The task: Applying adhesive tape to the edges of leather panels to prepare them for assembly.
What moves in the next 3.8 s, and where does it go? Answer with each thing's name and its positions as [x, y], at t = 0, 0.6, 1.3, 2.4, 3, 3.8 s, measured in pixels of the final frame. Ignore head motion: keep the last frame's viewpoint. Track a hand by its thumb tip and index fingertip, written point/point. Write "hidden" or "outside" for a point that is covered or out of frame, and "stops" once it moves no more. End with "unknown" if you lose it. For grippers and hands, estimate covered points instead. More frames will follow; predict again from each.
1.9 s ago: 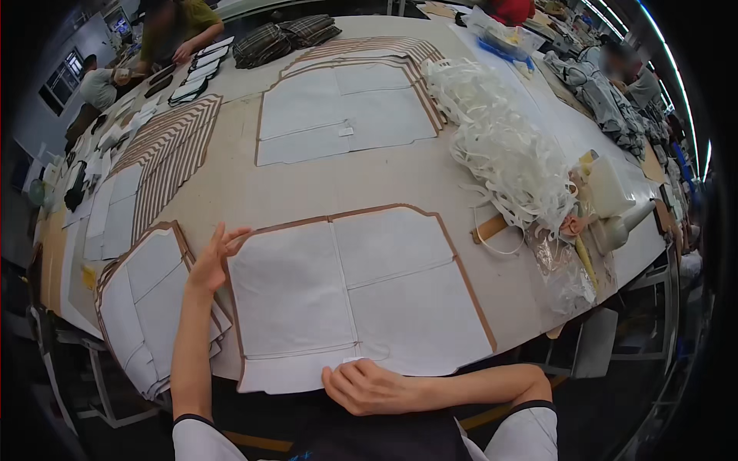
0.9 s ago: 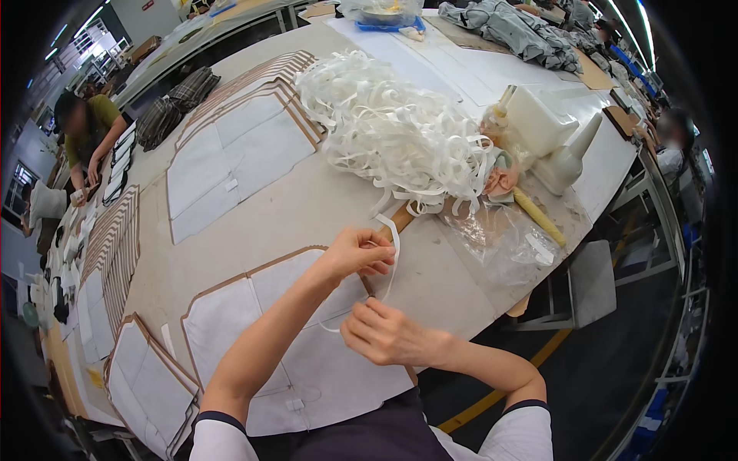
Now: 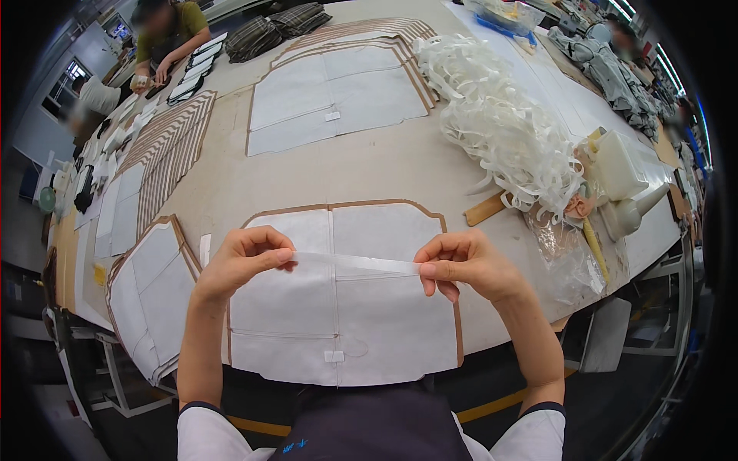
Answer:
white adhesive tape strip: [355, 264] [319, 288] [324, 248] [330, 210] stops
left hand: [290, 254]/[292, 254] [329, 289]/[339, 280] [307, 246]/[307, 257] [314, 218]/[308, 225] stops
right hand: [423, 271]/[416, 272] [353, 311]/[344, 280] [352, 246]/[356, 256] [364, 212]/[375, 218] stops

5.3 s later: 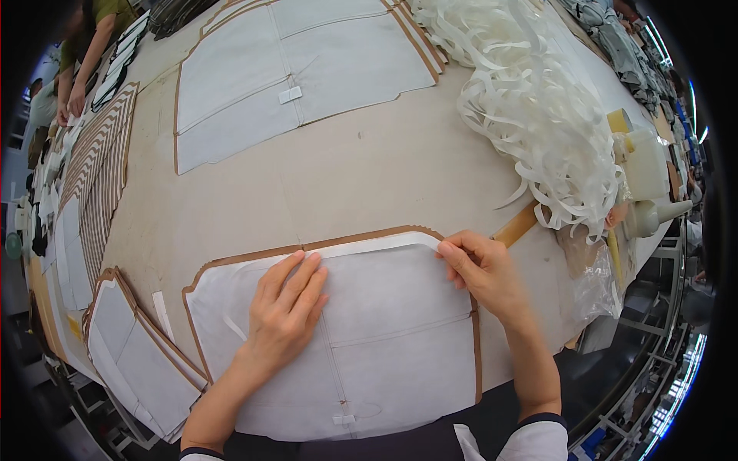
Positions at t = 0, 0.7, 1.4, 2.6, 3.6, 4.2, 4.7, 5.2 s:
left hand: [317, 295]/[322, 271] [359, 309]/[361, 266] [408, 302]/[414, 258] [431, 310]/[445, 272] [243, 271]/[240, 268] [214, 271]/[213, 275] [216, 270]/[213, 273] [213, 280]/[212, 277]
right hand: [442, 248]/[440, 258] [436, 245]/[444, 256] [431, 246]/[442, 257] [475, 274]/[473, 262] [317, 278]/[296, 265] [316, 285]/[291, 262] [293, 286]/[277, 261] [244, 292]/[222, 271]

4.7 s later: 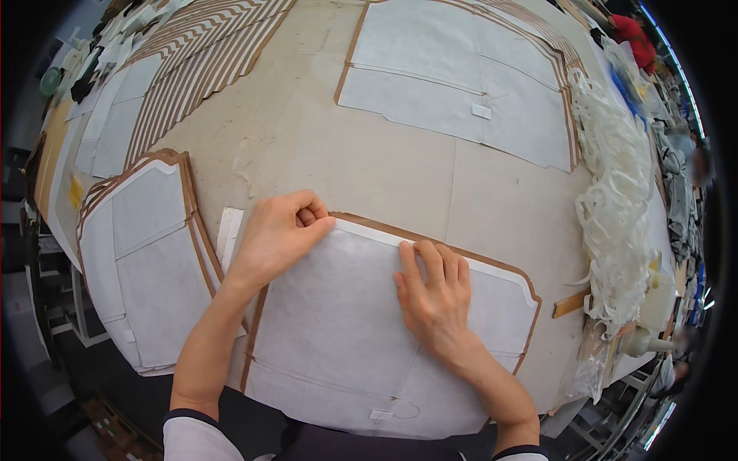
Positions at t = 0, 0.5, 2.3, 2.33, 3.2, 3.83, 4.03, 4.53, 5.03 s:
white-lined leather panel with brown edge: [412, 335] [412, 335] [412, 335] [412, 335] [412, 335] [412, 333] [405, 344] [116, 275] [131, 265]
white adhesive tape strip: [436, 252] [439, 255] [436, 254] [436, 255] [442, 254] [437, 245] [435, 264] [113, 181] [125, 183]
left hand: [326, 221]/[317, 222] [321, 230]/[314, 226] [282, 265]/[284, 247] [283, 265]/[284, 246] [281, 261]/[297, 234] [261, 300]/[261, 291] [266, 336]/[249, 333] [66, 283]/[68, 286] [242, 169]/[252, 164]
right hand: [403, 275]/[410, 247] [348, 258]/[343, 227] [337, 268]/[308, 236] [337, 268]/[307, 236] [371, 292]/[373, 251] [525, 355]/[522, 336] [511, 360]/[512, 344] [177, 243]/[187, 237] [457, 138]/[451, 129]

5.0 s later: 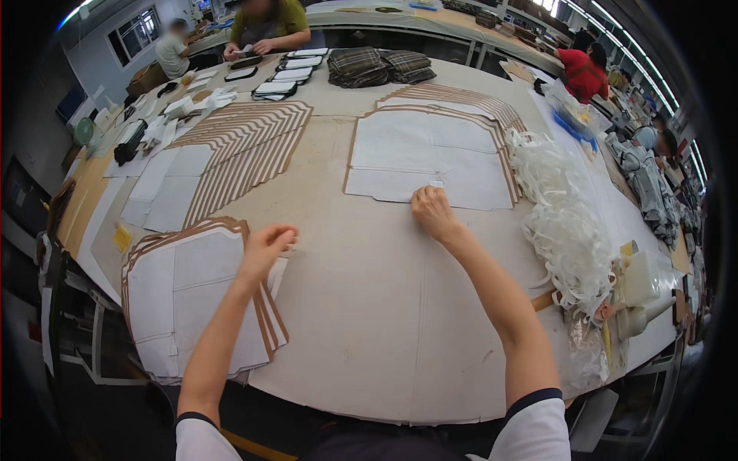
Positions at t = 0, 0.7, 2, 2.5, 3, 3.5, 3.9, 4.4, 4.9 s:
white-lined leather panel with brown edge: [432, 158] [436, 102] [413, 332] stops
white adhesive tape strip: hidden hidden hidden hidden hidden hidden hidden [650, 377] [568, 312]
left hand: [286, 233]/[291, 231] [415, 215]/[407, 189] [555, 271]/[554, 264] [562, 212]/[567, 209] [592, 191]/[593, 188] [576, 246]/[595, 237] [561, 273]/[590, 254] [560, 264]/[577, 244] [574, 310]/[571, 309]
right hand: [426, 208]/[421, 202] [455, 110]/[453, 104] [577, 319]/[579, 315] [578, 255]/[580, 247] [567, 251]/[573, 236] [578, 300]/[589, 290] [582, 290]/[591, 287] [662, 368]/[666, 363] [564, 335]/[562, 325]

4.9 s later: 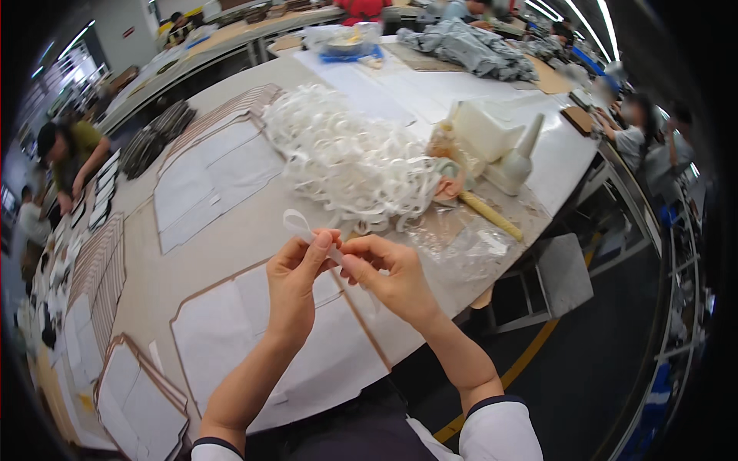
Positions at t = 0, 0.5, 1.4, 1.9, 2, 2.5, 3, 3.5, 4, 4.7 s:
white adhesive tape strip: [323, 243] [232, 306] [173, 378] [165, 391] [167, 394] [173, 413] [148, 399] [160, 373] [183, 366] [234, 337]
left hand: [320, 239]/[331, 235] [226, 303]/[238, 295] [154, 367]/[169, 360] [168, 392]/[159, 373] [169, 394]/[159, 376] [166, 409]/[157, 392] [154, 400]/[152, 392] [134, 362]/[135, 350] [149, 358]/[154, 346] [213, 341]/[220, 348]
right hand: [340, 266]/[337, 257] [253, 312]/[261, 305] [190, 378]/[171, 367] [165, 389]/[155, 386] [165, 391]/[158, 388] [164, 406]/[159, 401] [158, 375]/[155, 383] [176, 380]/[173, 369] [199, 360]/[196, 356] [259, 336]/[262, 339]

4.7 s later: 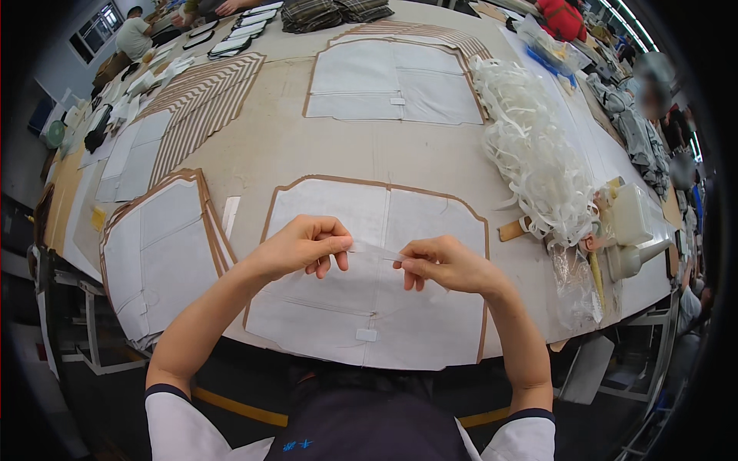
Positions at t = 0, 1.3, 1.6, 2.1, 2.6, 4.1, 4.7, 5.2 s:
white adhesive tape strip: [374, 251] [385, 199] stops
left hand: [350, 242]/[347, 252] [361, 192]/[350, 197] [358, 193]/[349, 197] [360, 192]/[349, 197] [360, 191]/[349, 197] [383, 237]/[395, 203] [405, 237]/[418, 213] [442, 236]/[442, 230]
right hand: [405, 266]/[398, 270] [406, 199]/[415, 205] [404, 200]/[414, 206] [404, 200]/[415, 206] [403, 199]/[415, 205] [452, 206]/[457, 215] stops

